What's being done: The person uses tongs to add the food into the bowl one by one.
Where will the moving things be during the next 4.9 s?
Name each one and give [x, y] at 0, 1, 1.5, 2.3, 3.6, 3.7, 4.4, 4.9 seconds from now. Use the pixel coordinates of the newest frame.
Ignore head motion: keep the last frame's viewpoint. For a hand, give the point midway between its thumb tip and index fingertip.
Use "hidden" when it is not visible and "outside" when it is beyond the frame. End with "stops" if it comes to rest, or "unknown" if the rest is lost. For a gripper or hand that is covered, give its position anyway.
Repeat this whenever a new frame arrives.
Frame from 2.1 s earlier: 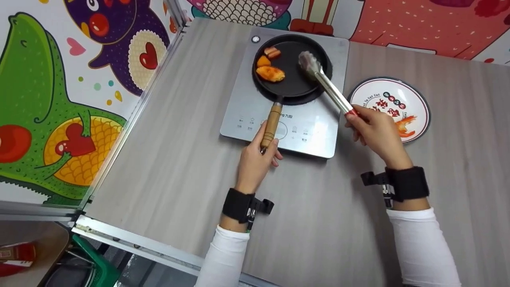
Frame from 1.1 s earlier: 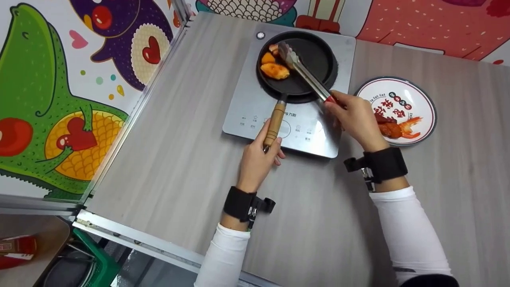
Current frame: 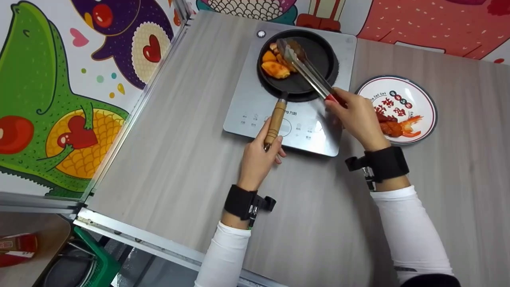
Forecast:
metal tongs with red handles: [311, 75] [328, 88] [347, 101] [365, 107] [412, 138] [415, 141] [428, 150] [424, 151]
right hand: [326, 100] [344, 114] [364, 131] [380, 137] [428, 163] [431, 166] [450, 177] [448, 180]

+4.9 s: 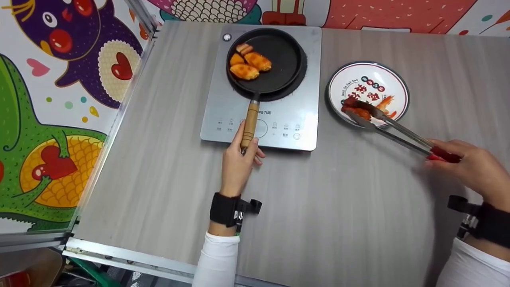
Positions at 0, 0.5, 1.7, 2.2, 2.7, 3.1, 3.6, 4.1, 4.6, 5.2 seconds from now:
metal tongs with red handles: [399, 132] [397, 134] [395, 125] [384, 111] [348, 100] [331, 94] [322, 84] [315, 81] [308, 74] [293, 61]
reddish-brown chicken drumstick: [361, 113] [362, 112] [359, 96] [353, 81] [317, 70] [302, 66] [292, 56] [285, 54] [277, 50] [264, 43]
right hand: [425, 157] [422, 157] [420, 151] [407, 140] [367, 125] [349, 119] [339, 108] [332, 102] [325, 94] [312, 81]

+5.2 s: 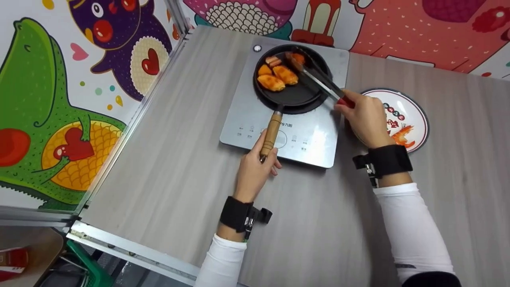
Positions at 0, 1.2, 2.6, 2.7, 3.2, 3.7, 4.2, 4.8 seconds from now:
metal tongs with red handles: [321, 79] [319, 71] [389, 131] [391, 133] [391, 137] [396, 144] [398, 149] [403, 154]
right hand: [337, 101] [333, 93] [400, 160] [402, 162] [404, 166] [408, 172] [409, 175] [416, 181]

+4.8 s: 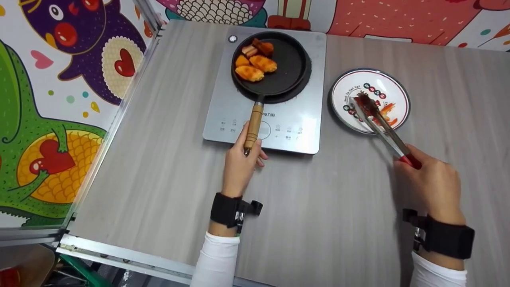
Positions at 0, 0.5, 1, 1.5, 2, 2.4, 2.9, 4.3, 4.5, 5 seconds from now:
metal tongs with red handles: [386, 132] [387, 133] [387, 126] [367, 111] [339, 100] [330, 97] [323, 87] [296, 55] stops
dark red meat strip: [367, 106] [367, 107] [367, 100] [345, 85] [316, 77] [306, 73] [301, 65] hidden hidden hidden
right hand: [400, 158] [402, 158] [402, 152] [383, 136] [353, 128] [342, 121] [334, 109] [310, 75] stops

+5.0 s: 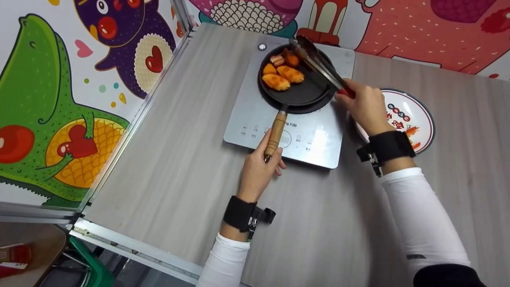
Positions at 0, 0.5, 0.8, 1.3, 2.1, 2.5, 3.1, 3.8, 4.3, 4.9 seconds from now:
metal tongs with red handles: [323, 69] [331, 72] [333, 81] [365, 108] [398, 139] [401, 144] [421, 156] [423, 166] stops
right hand: [337, 91] [341, 97] [346, 104] [382, 136] [409, 170] [414, 174] [431, 184] [435, 195] stops

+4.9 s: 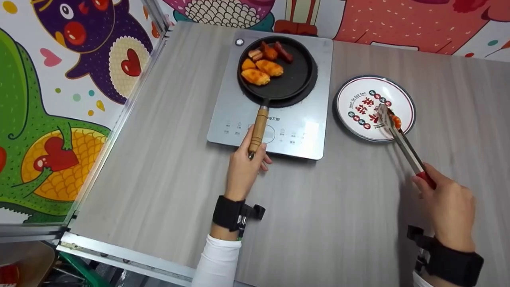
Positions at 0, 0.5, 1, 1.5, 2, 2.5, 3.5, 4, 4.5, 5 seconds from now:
metal tongs with red handles: [406, 148] [406, 143] [395, 129] [365, 106] [335, 94] [315, 92] [308, 87] [308, 85] [309, 85] [317, 85]
orange shrimp: [393, 120] [385, 121] [372, 111] [342, 87] [312, 78] [294, 78] [286, 76] [282, 77] stops
right hand: [419, 175] [417, 171] [406, 158] [378, 137] [346, 124] [328, 121] [322, 111] [321, 111] [325, 110] [331, 111]

